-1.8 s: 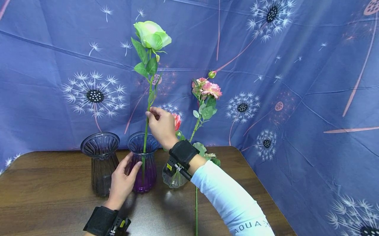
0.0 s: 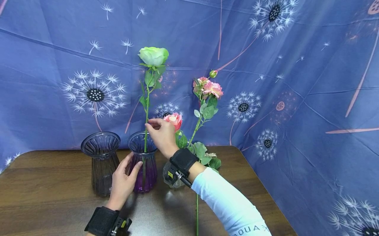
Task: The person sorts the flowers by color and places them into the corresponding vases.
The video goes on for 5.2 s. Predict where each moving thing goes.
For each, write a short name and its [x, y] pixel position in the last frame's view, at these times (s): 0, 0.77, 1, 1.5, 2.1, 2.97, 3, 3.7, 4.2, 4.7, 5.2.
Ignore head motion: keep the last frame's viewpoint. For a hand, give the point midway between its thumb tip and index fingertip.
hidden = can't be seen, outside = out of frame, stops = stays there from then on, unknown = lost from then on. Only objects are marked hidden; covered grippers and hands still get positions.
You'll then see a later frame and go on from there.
pale green rose with long stem: [197, 197] [197, 197] [197, 197] [197, 197] [197, 197] [199, 183] [199, 183] [198, 182] [198, 182] [200, 183] [204, 180]
right hand: [149, 123] [178, 122] [189, 124] [206, 138] [205, 168] [201, 185] [200, 185] [199, 185] [199, 186] [200, 186] [204, 181]

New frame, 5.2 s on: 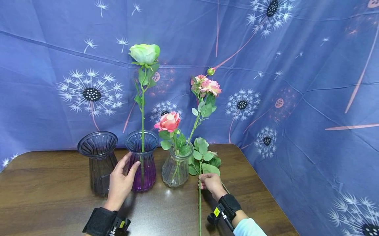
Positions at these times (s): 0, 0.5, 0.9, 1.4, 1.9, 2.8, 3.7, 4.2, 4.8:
pale green rose with long stem: [200, 179] [210, 170] [220, 157] [230, 137] [228, 119] [207, 96] [186, 77] [183, 70] [174, 75]
right hand: [203, 180] [213, 168] [225, 156] [234, 134] [231, 118] [209, 97] [188, 78] [184, 69] [176, 75]

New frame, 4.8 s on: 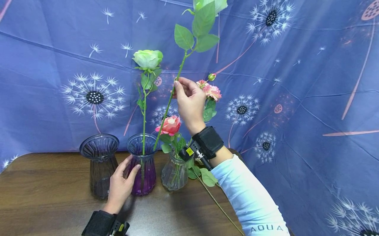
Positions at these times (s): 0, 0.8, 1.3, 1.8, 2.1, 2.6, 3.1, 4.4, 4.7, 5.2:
pale green rose with long stem: [177, 79] [165, 96] [157, 113] [153, 121] [153, 124] [151, 127] stops
right hand: [179, 79] [166, 97] [158, 113] [154, 123] [155, 128] [152, 132] [151, 137] [150, 133] [151, 134] [159, 133]

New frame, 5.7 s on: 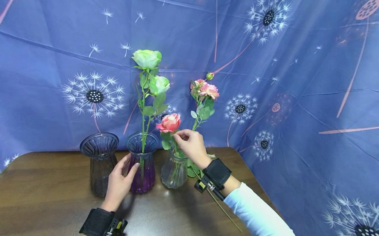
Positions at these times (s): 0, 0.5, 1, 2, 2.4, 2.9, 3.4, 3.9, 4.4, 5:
beige sunflower with long stem: [204, 184] [204, 184] [204, 184] [204, 184] [202, 182] [201, 180] [198, 177] [206, 167] [221, 150] [230, 123]
left hand: [135, 160] [118, 167] [100, 166] [91, 157] [93, 157] stops
right hand: [177, 137] [199, 148] [206, 159] [211, 180] [208, 181] [205, 182] [203, 180] [211, 170] [226, 152] [235, 124]

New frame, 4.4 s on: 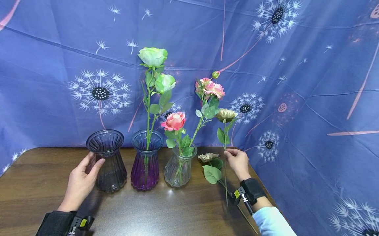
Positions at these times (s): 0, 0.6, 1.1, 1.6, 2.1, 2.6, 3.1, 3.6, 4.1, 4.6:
beige sunflower with long stem: [226, 150] [236, 123] [221, 95] [185, 77] [152, 65] [140, 76] [133, 84] [127, 97] [121, 114] [118, 122]
right hand: [230, 152] [240, 124] [224, 97] [189, 78] [154, 65] [140, 77] [133, 85] [127, 99] [122, 115] [118, 124]

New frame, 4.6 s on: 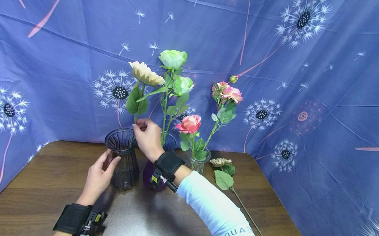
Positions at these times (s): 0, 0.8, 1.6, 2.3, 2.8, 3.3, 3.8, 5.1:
beige sunflower with long stem: [136, 122] [128, 128] [124, 130] stops
right hand: [136, 124] [128, 133] [125, 135] [131, 132] [142, 131] [156, 130] [175, 129] [211, 135]

